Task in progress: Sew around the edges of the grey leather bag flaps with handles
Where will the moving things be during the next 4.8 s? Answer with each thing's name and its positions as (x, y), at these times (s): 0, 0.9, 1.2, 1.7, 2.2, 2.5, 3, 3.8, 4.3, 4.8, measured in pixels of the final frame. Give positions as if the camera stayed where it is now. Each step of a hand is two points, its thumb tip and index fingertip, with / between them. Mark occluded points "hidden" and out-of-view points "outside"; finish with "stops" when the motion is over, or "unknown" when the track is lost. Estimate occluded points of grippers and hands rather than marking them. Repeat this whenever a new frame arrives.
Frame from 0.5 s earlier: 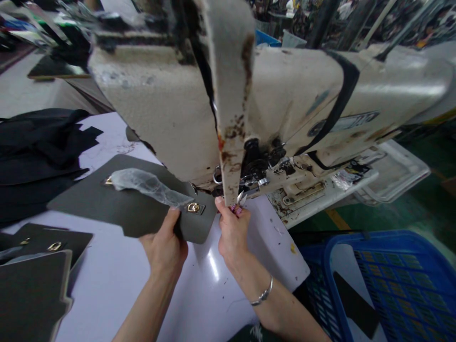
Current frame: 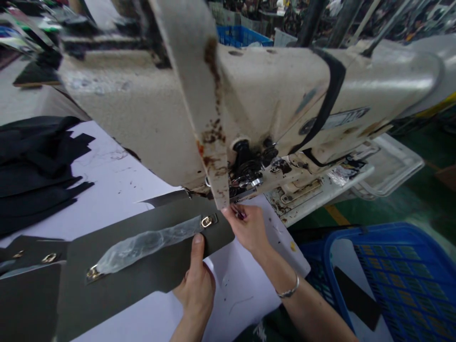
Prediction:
grey leather flap with wrapped handle: (142, 264) (170, 247) (189, 235) (159, 243) (159, 243) (159, 243) (159, 243) (159, 243) (187, 242) (189, 240)
grey leather flap with wrapped handle: (165, 199) (165, 199) (165, 199) (168, 194) (162, 198) (163, 199) (156, 199) (151, 158) stops
pink thread snips: (239, 212) (245, 208) (249, 209) (197, 218) (192, 211) (192, 208) (213, 210) (247, 213) (244, 214) (250, 207)
right hand: (222, 208)/(231, 226) (222, 203)/(227, 216) (232, 203)/(238, 217) (199, 204)/(176, 214) (196, 198)/(180, 204) (194, 196)/(183, 201) unknown

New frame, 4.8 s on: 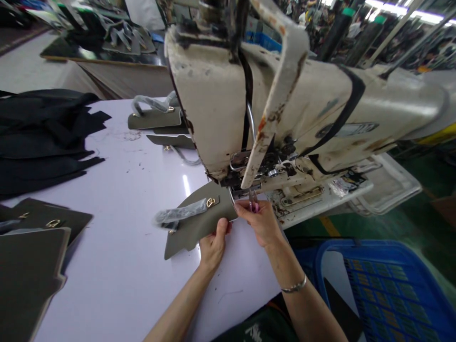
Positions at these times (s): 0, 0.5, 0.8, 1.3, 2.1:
pink thread snips: (254, 201) (252, 201) (256, 203) (259, 205) (255, 215)
left hand: (224, 218)/(226, 232) (222, 219)/(225, 222) (224, 221)/(225, 226) (226, 221)/(227, 225) (231, 218)/(233, 226)
right hand: (233, 204)/(235, 212) (229, 208)/(231, 211) (234, 208)/(234, 210) (232, 211)/(236, 201) (239, 211)/(238, 229)

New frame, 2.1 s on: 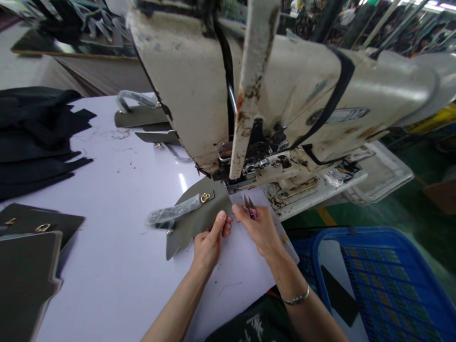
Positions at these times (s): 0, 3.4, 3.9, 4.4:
grey leather flap with wrapped handle: (197, 217) (176, 191) (167, 200) (168, 225)
pink thread snips: (251, 208) (237, 196) (226, 195) (228, 196)
right hand: (234, 205)/(234, 223) (217, 186)/(218, 196) (211, 183)/(211, 197) (213, 183)/(209, 193)

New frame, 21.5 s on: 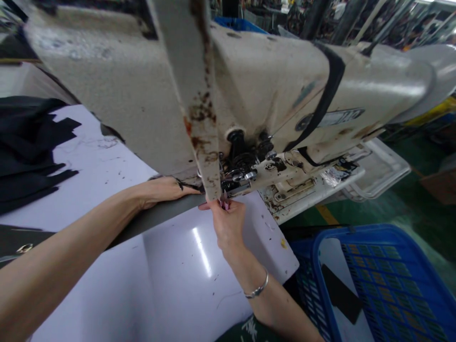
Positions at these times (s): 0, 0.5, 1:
grey leather flap with wrapped handle: (153, 217) (143, 226) (149, 250)

